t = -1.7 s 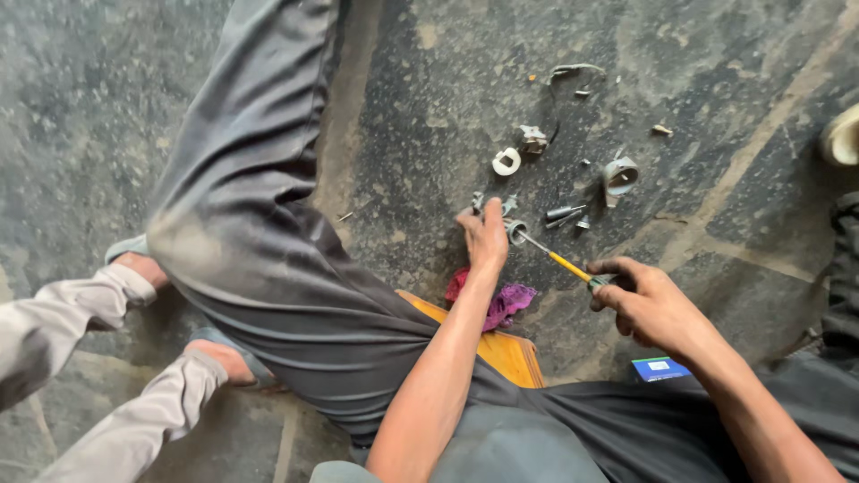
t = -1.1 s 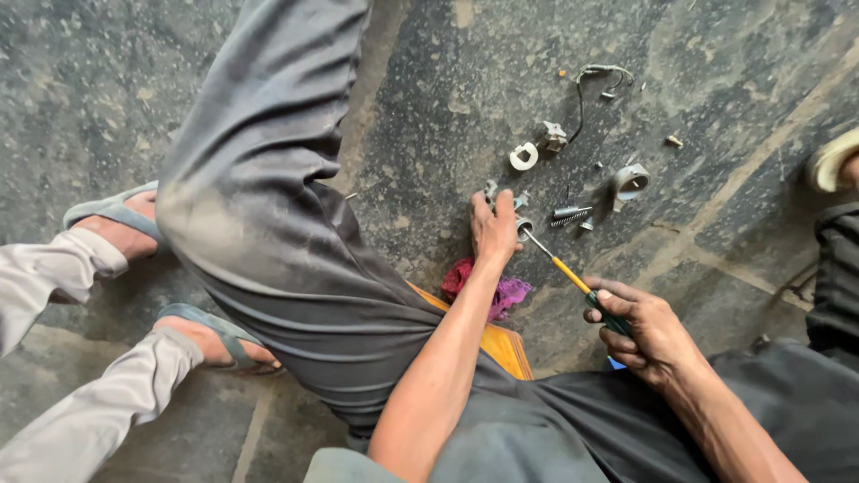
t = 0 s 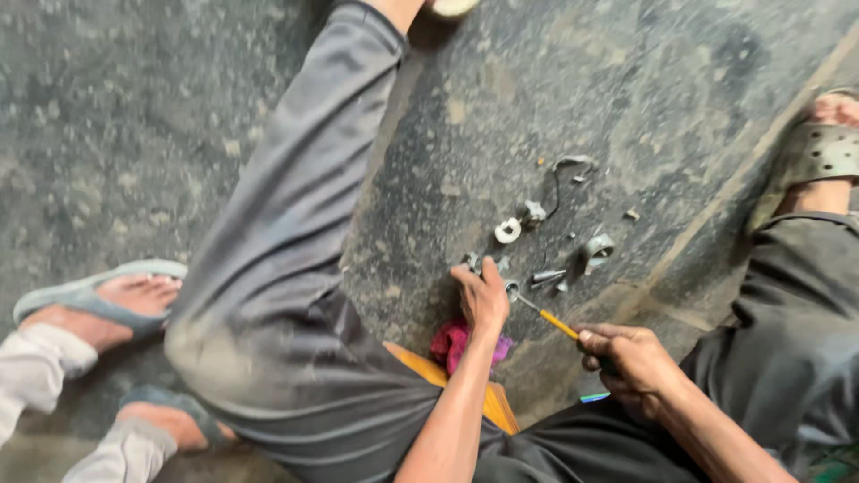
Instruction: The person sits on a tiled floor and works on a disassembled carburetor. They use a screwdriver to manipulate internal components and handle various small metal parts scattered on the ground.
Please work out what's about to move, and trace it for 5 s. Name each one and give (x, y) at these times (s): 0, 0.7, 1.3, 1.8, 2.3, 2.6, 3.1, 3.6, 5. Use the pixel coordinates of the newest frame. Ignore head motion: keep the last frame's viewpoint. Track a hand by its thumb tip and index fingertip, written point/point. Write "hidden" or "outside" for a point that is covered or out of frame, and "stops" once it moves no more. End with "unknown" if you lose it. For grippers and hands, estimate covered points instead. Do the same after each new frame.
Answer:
metal carburetor body: (497, 279) (496, 279) (497, 283) (496, 286) (493, 289) (503, 291) (546, 300) (606, 352) (606, 333)
yellow and green screwdriver: (560, 325) (553, 332) (549, 329) (546, 334) (542, 338) (525, 328) (669, 340) (704, 364) (668, 332)
left hand: (488, 262)/(468, 268) (487, 262)/(467, 269) (487, 266)/(468, 270) (488, 269)/(469, 272) (486, 269)/(463, 271) (494, 248)/(463, 250) (526, 268)/(516, 274) (595, 324)/(606, 327) (613, 378)/(604, 335)
right hand: (587, 339)/(574, 338) (571, 349)/(567, 337) (570, 358)/(565, 339) (567, 368)/(561, 348) (575, 388)/(559, 352) (544, 358)/(536, 323) (671, 393)/(673, 367) (664, 395)/(679, 386) (616, 342)/(622, 332)

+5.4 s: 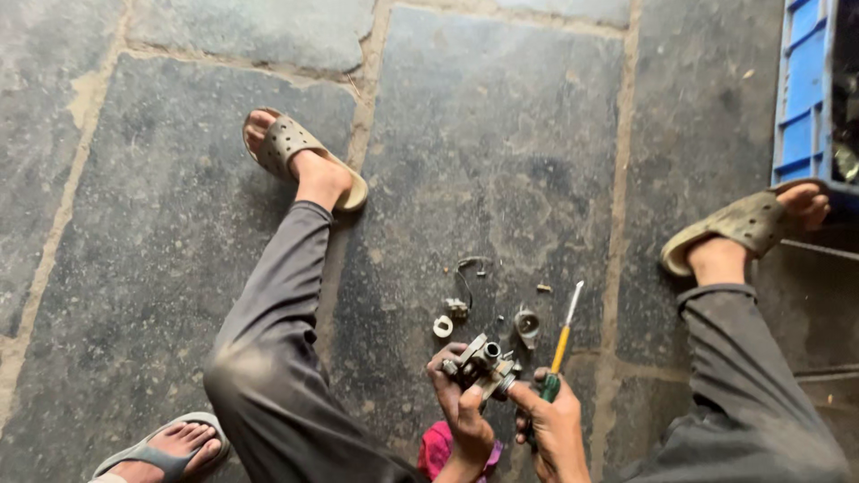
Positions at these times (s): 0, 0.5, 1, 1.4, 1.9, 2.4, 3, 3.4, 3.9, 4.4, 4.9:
metal carburetor body: (485, 368) (510, 394) (510, 392) (522, 404) (539, 351) (590, 339) (607, 380) (617, 372) (609, 369) stops
yellow and green screwdriver: (560, 349) (579, 368) (574, 371) (592, 361) (607, 299) (697, 326) (743, 411) (738, 381) (718, 362) (710, 359) (713, 358)
left hand: (474, 390)/(461, 359) (503, 423)/(484, 382) (498, 419)/(482, 372) (525, 443)/(504, 366) (525, 409)/(537, 329) (540, 345)/(543, 309) (575, 381)/(579, 325) (588, 384)/(565, 306) (585, 402)/(573, 330) (576, 385)/(568, 332) (581, 384)/(574, 335)
right hand: (514, 387)/(532, 378) (538, 422)/(553, 404) (544, 421)/(553, 409) (564, 419)/(567, 397) (573, 357)/(582, 342) (612, 395)/(642, 356) (677, 412)/(665, 381) (646, 415)/(671, 385) (632, 399)/(664, 377) stops

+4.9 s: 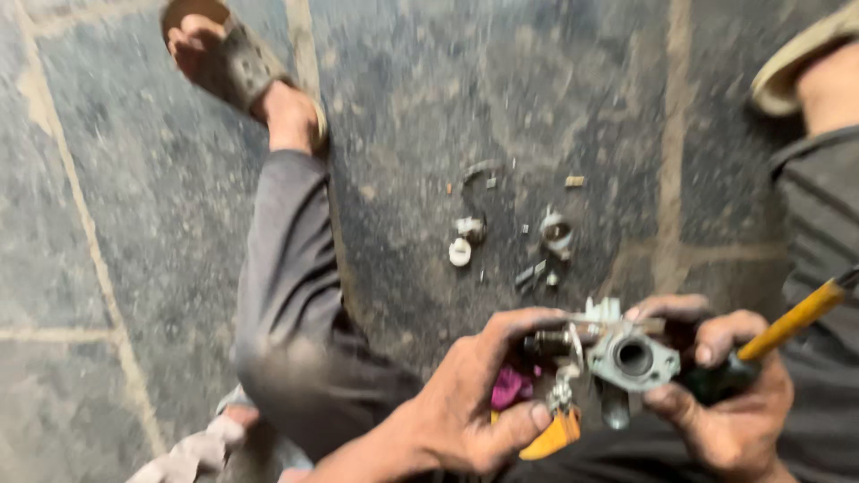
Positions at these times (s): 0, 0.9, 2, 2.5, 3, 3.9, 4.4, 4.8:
metal carburetor body: (607, 358) (607, 351) (573, 404) (567, 403) (565, 406) (570, 415) stops
yellow and green screwdriver: (792, 321) (761, 306) (643, 301) (591, 295) stops
left hand: (550, 412)/(556, 315) (541, 400)/(551, 319) (541, 380)/(512, 379) (535, 395)/(528, 371) (532, 400)/(523, 368) (532, 410)/(530, 385) (536, 408)/(528, 379) (534, 413)/(526, 388)
right hand: (651, 392)/(700, 351) (651, 374)/(690, 341) (616, 370)/(610, 346) (592, 355)/(575, 347) (584, 354)/(569, 345) (588, 360)/(572, 349) (587, 358)/(573, 343) (591, 367)/(577, 349)

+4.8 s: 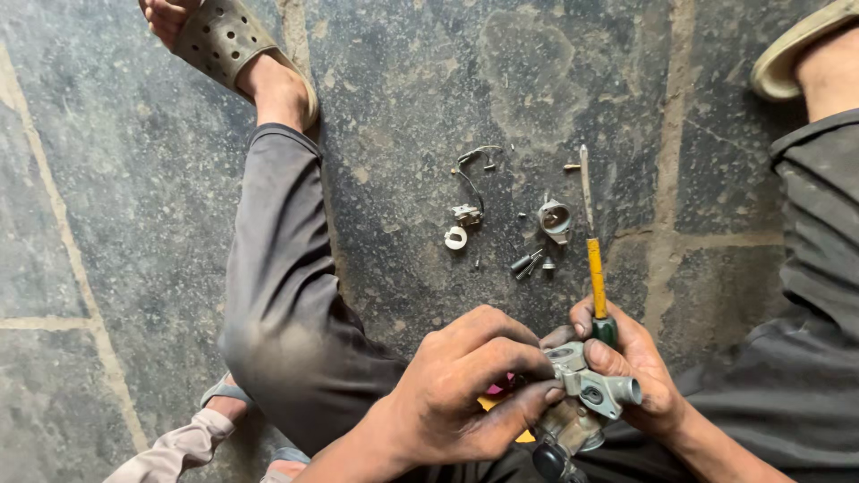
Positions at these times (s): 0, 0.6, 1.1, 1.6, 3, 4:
metal carburetor body: (580, 398) (580, 399) (613, 369) (621, 344) (666, 365) (666, 364)
yellow and green screwdriver: (596, 278) (600, 274) (639, 253) (724, 249) (849, 340) (855, 339)
left hand: (547, 394)/(541, 367) (552, 391)/(544, 367) (586, 463)/(573, 400) (574, 414)/(563, 355) (605, 426)/(578, 344) (607, 411)/(580, 352)
right hand: (600, 347)/(583, 330) (603, 345)/(584, 326) (683, 363)/(617, 307) (678, 318)/(666, 302) (720, 359)/(774, 344) (718, 351)/(769, 348)

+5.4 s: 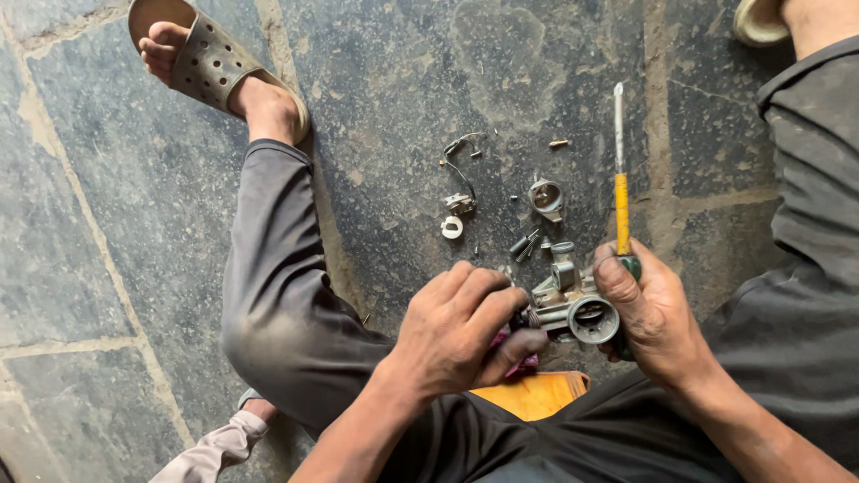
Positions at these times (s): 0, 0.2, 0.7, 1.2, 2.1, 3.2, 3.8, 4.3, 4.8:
metal carburetor body: (574, 303) (586, 302) (585, 310) (589, 317) (590, 319) (593, 309) outside (347, 463) (206, 300)
yellow and green screwdriver: (621, 213) (633, 209) (614, 215) (640, 210) (723, 234) (755, 313) outside (506, 344) (475, 254)
left hand: (542, 335)/(519, 295) (527, 336)/(532, 295) (535, 357)/(533, 300) (550, 379)/(531, 295) (533, 374)/(511, 318) (536, 316)/(516, 315) outside (293, 474)/(318, 379) (143, 309)/(182, 244)
right hand: (607, 258)/(592, 272) (623, 255)/(601, 265) (615, 263)/(591, 269) (631, 273)/(613, 267) (648, 330)/(661, 284) (616, 355)/(676, 302) outside (532, 341)/(544, 321) (487, 249)/(511, 248)

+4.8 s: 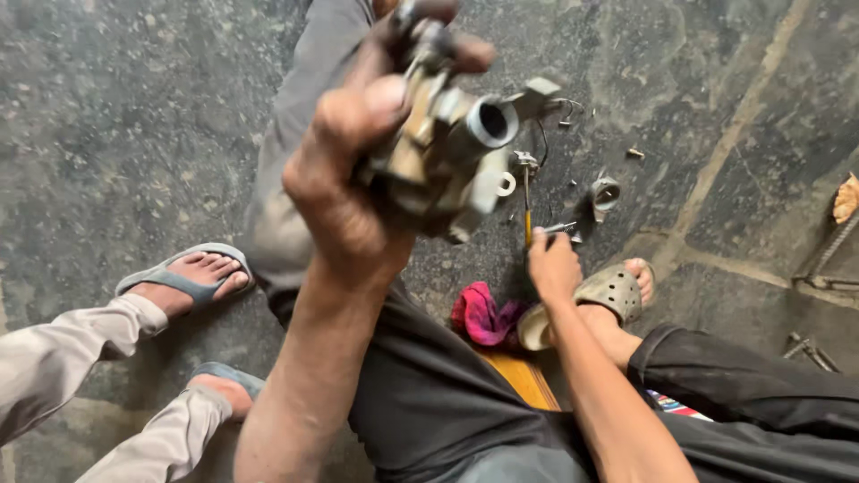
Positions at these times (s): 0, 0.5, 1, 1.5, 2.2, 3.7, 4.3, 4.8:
metal carburetor body: (450, 141) (541, 240) (668, 391) (665, 421) (665, 410) (671, 430) (691, 436) (694, 440)
dark throttle slide with needle: (550, 233) (630, 283) (854, 421) (806, 408) (769, 401) hidden hidden hidden
left hand: (379, 104)/(433, 38) (525, 212)/(576, 130) (675, 327)/(753, 347) (682, 359)/(750, 388) (680, 339)/(730, 376) (685, 364)/(740, 438) (696, 361)/(724, 388) (703, 364)/(728, 390)
right hand: (537, 225)/(551, 233) (553, 241)/(561, 211) (800, 414)/(822, 376) (793, 422)/(804, 398) (772, 413)/(787, 390) (748, 403)/(745, 401) (753, 395)/(754, 407) (754, 401)/(755, 412)

